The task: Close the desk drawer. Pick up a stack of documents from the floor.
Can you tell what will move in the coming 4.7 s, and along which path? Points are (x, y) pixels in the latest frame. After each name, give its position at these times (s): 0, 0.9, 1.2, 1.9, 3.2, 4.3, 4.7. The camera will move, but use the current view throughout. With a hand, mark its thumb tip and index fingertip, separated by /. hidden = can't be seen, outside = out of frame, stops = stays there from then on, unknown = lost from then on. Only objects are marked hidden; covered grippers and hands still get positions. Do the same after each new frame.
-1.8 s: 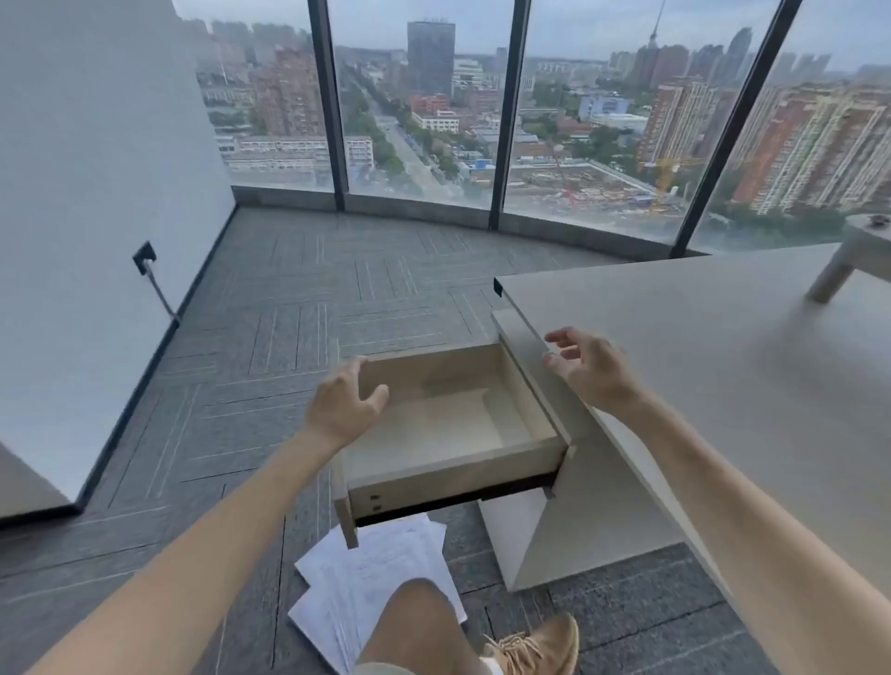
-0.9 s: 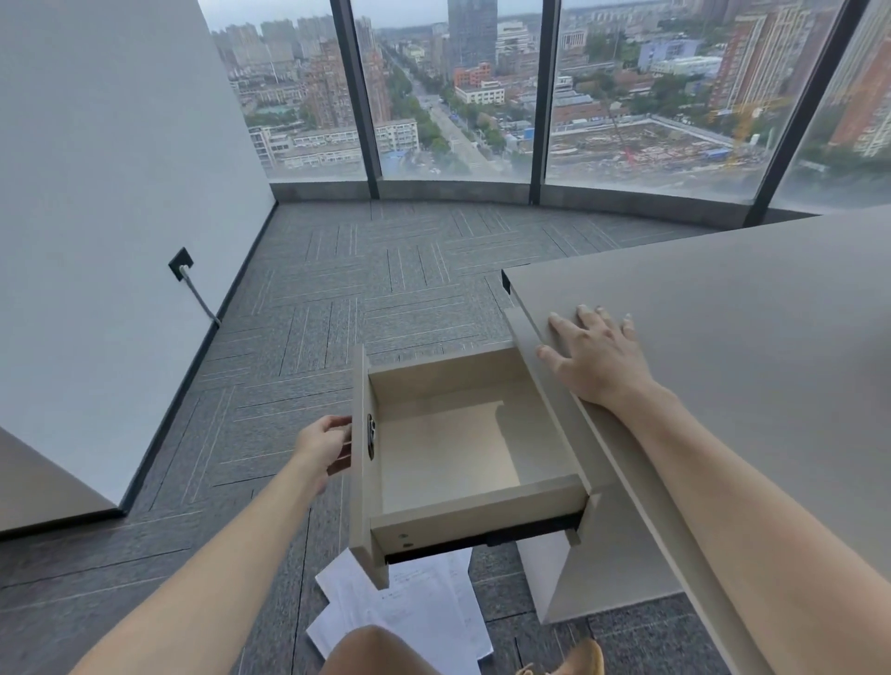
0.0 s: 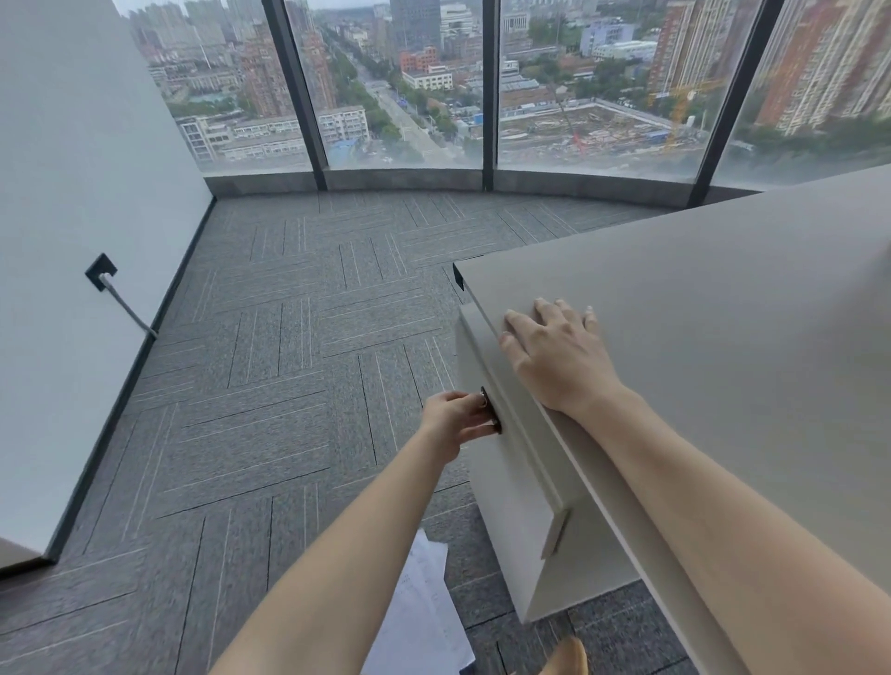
stack of white printed documents: (418, 619) (418, 619) (418, 619) (418, 619) (418, 619) (380, 630) (371, 620)
left hand: (487, 405)/(486, 402) (492, 392)/(492, 403) (489, 401)/(490, 407) (428, 383)/(436, 410) (210, 555)/(206, 562) outside (311, 627)/(309, 629)
right hand: (505, 334)/(508, 318) (506, 336)/(511, 324) (506, 335)/(513, 327) (490, 330)/(496, 319) (309, 516)/(340, 495) (419, 603)/(441, 584) (407, 599)/(423, 569)

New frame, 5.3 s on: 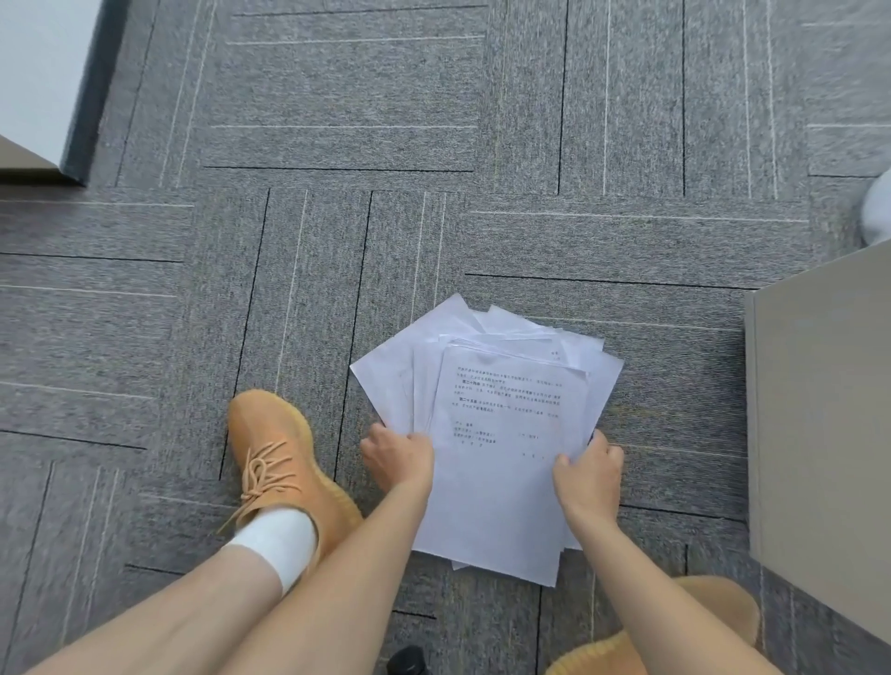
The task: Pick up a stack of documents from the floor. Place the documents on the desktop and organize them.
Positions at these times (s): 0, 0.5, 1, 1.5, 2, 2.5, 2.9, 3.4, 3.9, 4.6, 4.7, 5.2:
stack of white printed documents: (494, 443) (492, 441) (506, 441) (480, 431) hidden hidden hidden hidden hidden hidden hidden hidden
left hand: (410, 442)/(388, 431) (428, 442)/(420, 441) (457, 456)/(448, 428) (426, 433)/(425, 410) unknown
right hand: (566, 461)/(586, 444) (553, 459)/(581, 451) (553, 458)/(570, 451) (554, 451)/(548, 435) unknown

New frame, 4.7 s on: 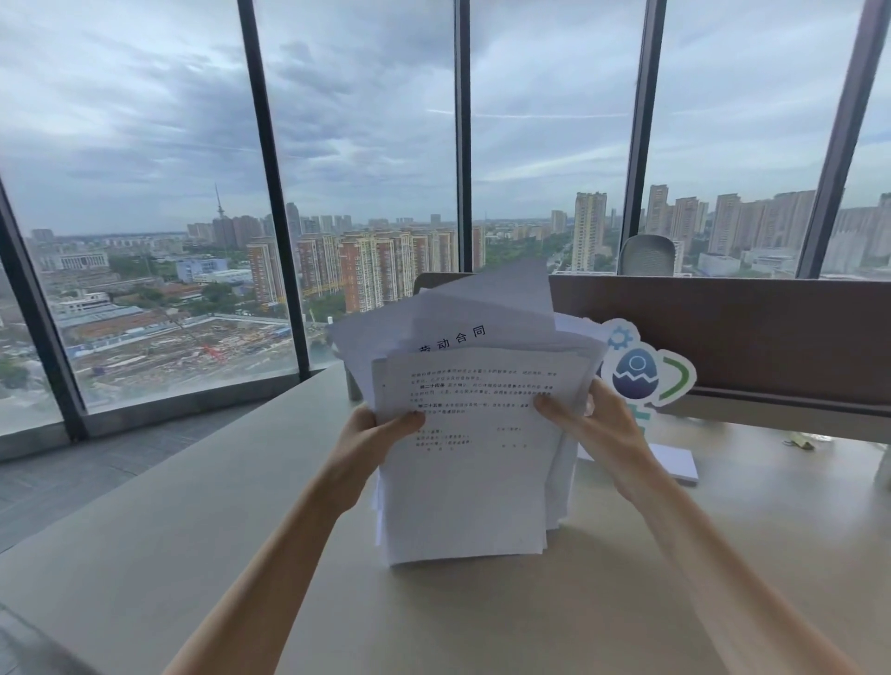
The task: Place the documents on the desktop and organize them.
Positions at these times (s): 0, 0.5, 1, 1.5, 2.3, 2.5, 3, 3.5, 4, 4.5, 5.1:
stack of white printed documents: (468, 418) (469, 416) (473, 433) (472, 375) (466, 427) (472, 428) (464, 434) (470, 438) (473, 430) (464, 429) (343, 454)
left hand: (420, 422)/(426, 402) (425, 413)/(424, 393) (421, 421)/(426, 412) (408, 386)/(414, 383) (404, 434)/(400, 419) (404, 435)/(410, 413) (401, 430)/(407, 427) (408, 460)/(415, 442) (405, 489)/(418, 444) (403, 500)/(409, 476) (276, 493)/(289, 488)
right hand: (534, 399)/(546, 377) (518, 375)/(545, 323) (517, 402)/(525, 372) (517, 379)/(522, 352) (507, 421)/(524, 400) (512, 388)/(542, 347) (517, 351)/(502, 324) (522, 402)/(528, 381) (524, 455)/(521, 433) (517, 482)/(517, 465) (401, 474)/(383, 468)

